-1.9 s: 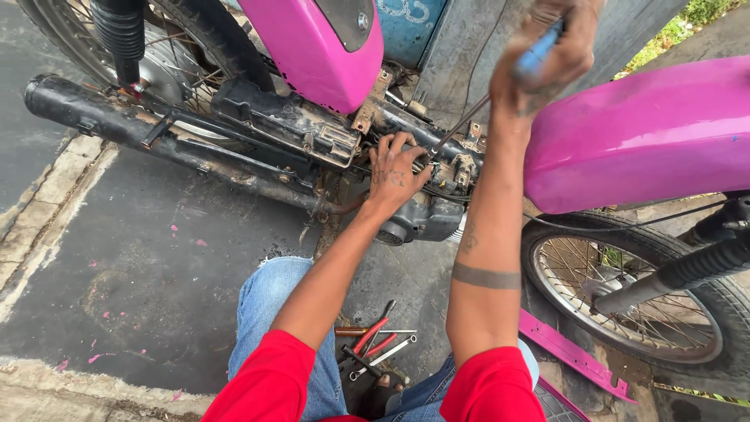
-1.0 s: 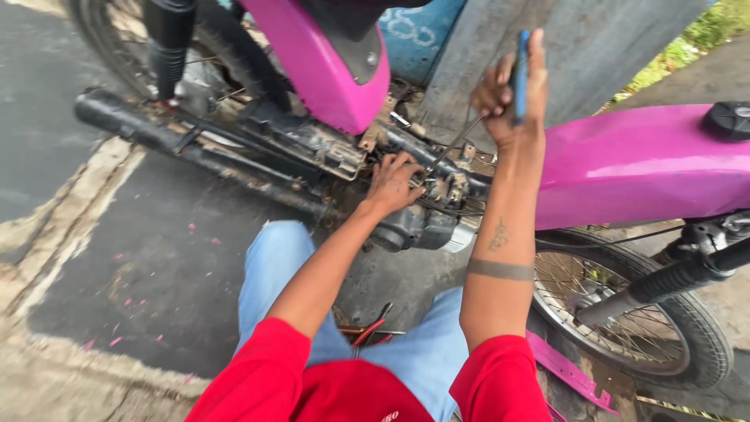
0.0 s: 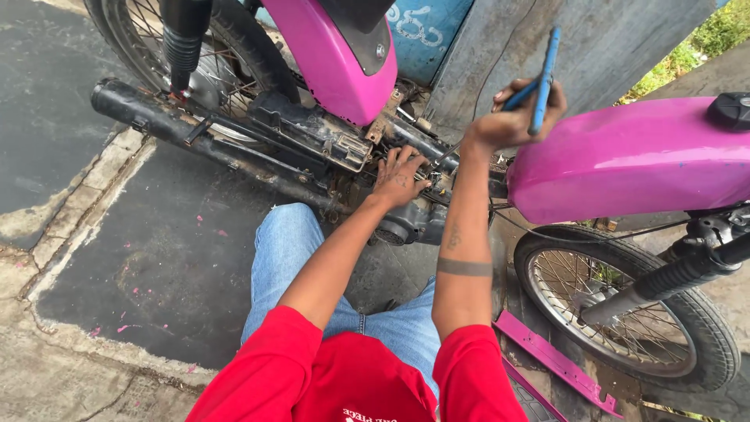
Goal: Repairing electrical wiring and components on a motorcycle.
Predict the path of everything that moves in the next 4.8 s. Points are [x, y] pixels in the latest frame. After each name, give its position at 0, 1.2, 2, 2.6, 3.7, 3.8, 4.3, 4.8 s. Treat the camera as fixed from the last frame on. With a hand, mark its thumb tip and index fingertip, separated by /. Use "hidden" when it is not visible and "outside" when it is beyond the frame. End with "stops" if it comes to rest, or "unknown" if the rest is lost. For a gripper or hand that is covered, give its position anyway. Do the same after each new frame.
blue T-handle socket wrench: [513, 102] [501, 103] [506, 104] [506, 103] [512, 93] [507, 82] [514, 91] [513, 80]
right hand: [552, 80]/[537, 74] [552, 51]/[511, 81] [545, 77]/[531, 74] [554, 51]/[519, 74] [525, 66]/[554, 56] [559, 67]/[530, 61] [544, 75]/[558, 56] [566, 35]/[520, 54]

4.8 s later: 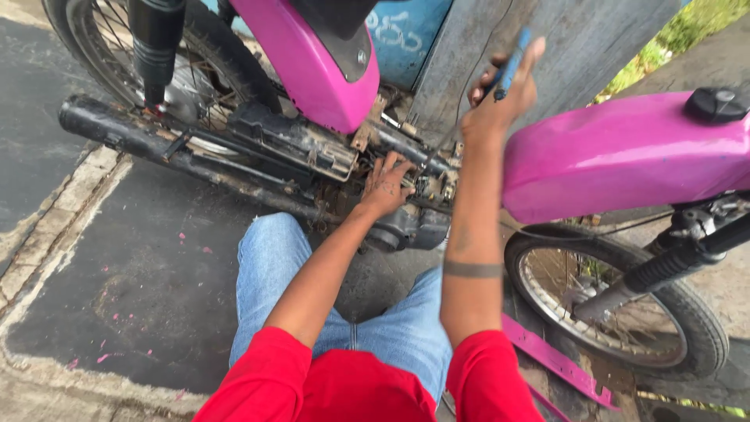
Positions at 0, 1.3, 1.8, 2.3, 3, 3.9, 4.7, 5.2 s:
blue T-handle socket wrench: [487, 91] [488, 94] [476, 118] [481, 99] [491, 104] [470, 104] [476, 107] [488, 114]
left hand: [412, 195]/[413, 170] outside [447, 402]/[462, 402] [467, 293]/[449, 275] [410, 193]/[411, 168] [414, 190]/[406, 170] stops
right hand: [536, 46]/[493, 65] [522, 81]/[501, 76] [509, 95]/[515, 91] [536, 62]/[492, 80] [527, 77]/[495, 83] [520, 55]/[480, 79] [510, 52]/[481, 85] [503, 84]/[509, 78]

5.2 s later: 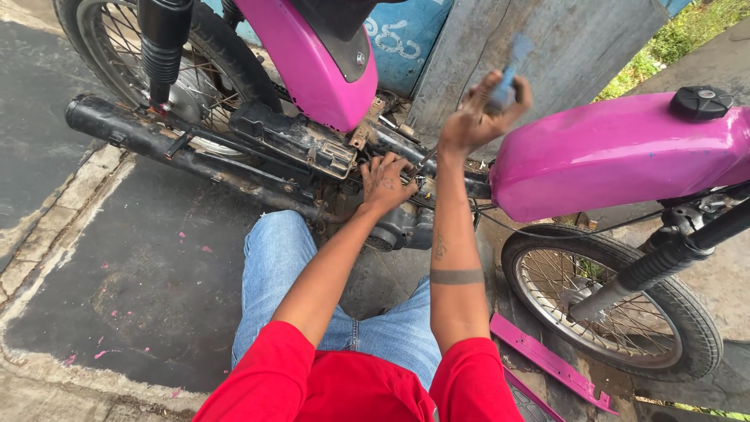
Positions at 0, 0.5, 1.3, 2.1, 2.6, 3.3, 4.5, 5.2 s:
blue T-handle socket wrench: [483, 105] [471, 97] [507, 117] [380, 314] [380, 281] stops
small black electrical module with wires: hidden hidden hidden [392, 176] [390, 197] [404, 200] stops
left hand: [413, 188]/[407, 169] [412, 185]/[407, 167] [409, 183]/[407, 168] [398, 176]/[391, 168] [404, 204]/[400, 192] [412, 209]/[413, 181] [414, 194]/[415, 187] [416, 208]/[414, 180]
right hand: [498, 80]/[504, 76] [490, 76]/[490, 77] [497, 105]/[513, 84] [375, 302]/[371, 296] [371, 285]/[374, 284] [417, 196]/[423, 186] [415, 201]/[420, 194] [439, 202]/[428, 199]

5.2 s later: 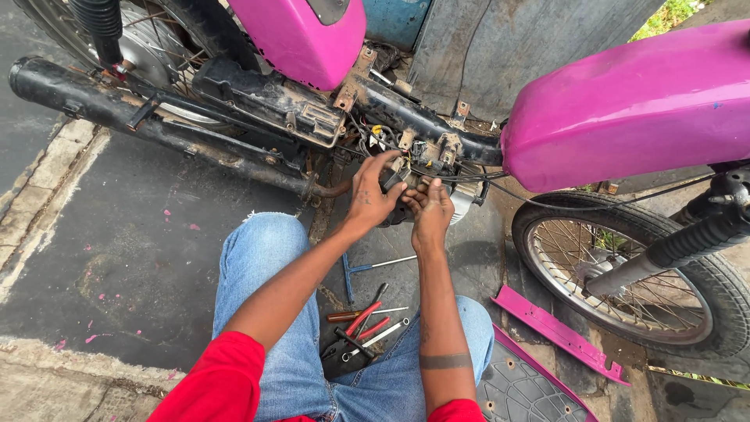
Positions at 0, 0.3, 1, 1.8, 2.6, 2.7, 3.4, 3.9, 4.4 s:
small black electrical module with wires: [395, 179] [403, 197] [426, 183] [371, 174] [368, 137] [369, 139] [368, 148] [373, 151] [378, 154]
grey ribbed footboard panel: [521, 388] [521, 388] [521, 388] [521, 388] [521, 388] [521, 388] [521, 388] [521, 388] [510, 400]
left hand: [406, 190]/[403, 158] [413, 201]/[393, 172] [395, 173]/[398, 140] [360, 188]/[381, 153] [379, 150]/[367, 119] [379, 152]/[367, 123] [389, 177]/[378, 140] [396, 175]/[377, 141] [384, 173]/[389, 142]
right hand: [434, 181]/[422, 178] [439, 187]/[430, 185] [434, 180]/[420, 189] [383, 183]/[381, 187] [391, 185]/[412, 165] [385, 184]/[412, 165] [405, 214]/[409, 198] [495, 303]/[497, 296] [472, 366]/[473, 364]

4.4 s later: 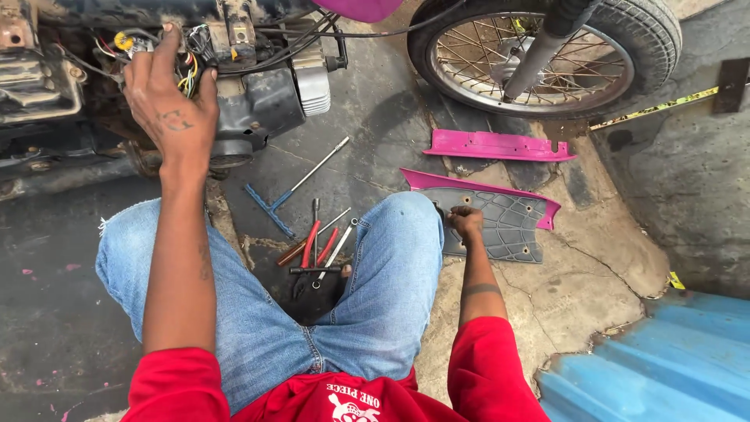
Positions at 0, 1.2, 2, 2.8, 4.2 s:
small black electrical module with wires: [178, 64] [200, 76] [212, 68] [211, 84] [198, 115]
grey ribbed footboard panel: [490, 225] [423, 287] stops
left hand: [210, 85]/[175, 39] [231, 68]/[187, 40] [233, 72]/[189, 42] [232, 88]/[181, 43] [224, 135]/[163, 93]
right hand: [447, 215]/[448, 212] [393, 145]/[386, 135] [203, 34]/[190, 18] [198, 32]/[193, 20] [173, 46]/[181, 25]

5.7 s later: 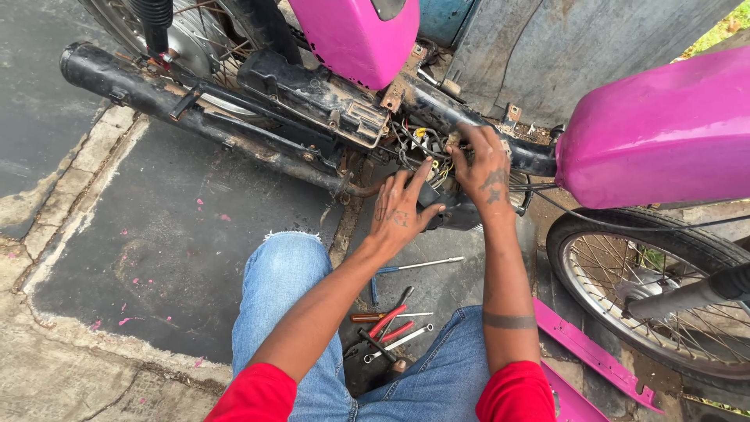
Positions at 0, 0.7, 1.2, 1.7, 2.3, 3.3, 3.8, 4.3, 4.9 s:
small black electrical module with wires: [429, 193] [400, 241] [373, 230] [375, 228] [389, 188] [396, 202] [402, 197] [400, 192] [393, 188]
black cable with red wire tip: hidden hidden [388, 132] [388, 132] [388, 132] [396, 135] [442, 176] [463, 167] [424, 126]
left hand: [440, 209]/[425, 162] [418, 258]/[398, 233] [369, 258]/[364, 214] [401, 195]/[401, 171] [394, 192]/[391, 178] [402, 209]/[400, 191] [400, 210]/[402, 191] [405, 198]/[410, 175] [403, 202]/[405, 172]
right hand: [446, 148]/[460, 137] [444, 193]/[435, 198] [370, 214]/[370, 213] [366, 222]/[363, 213] [425, 186]/[425, 166] [398, 133]/[408, 137] [438, 177]/[431, 179] [458, 167]/[455, 161] [420, 189]/[426, 183]

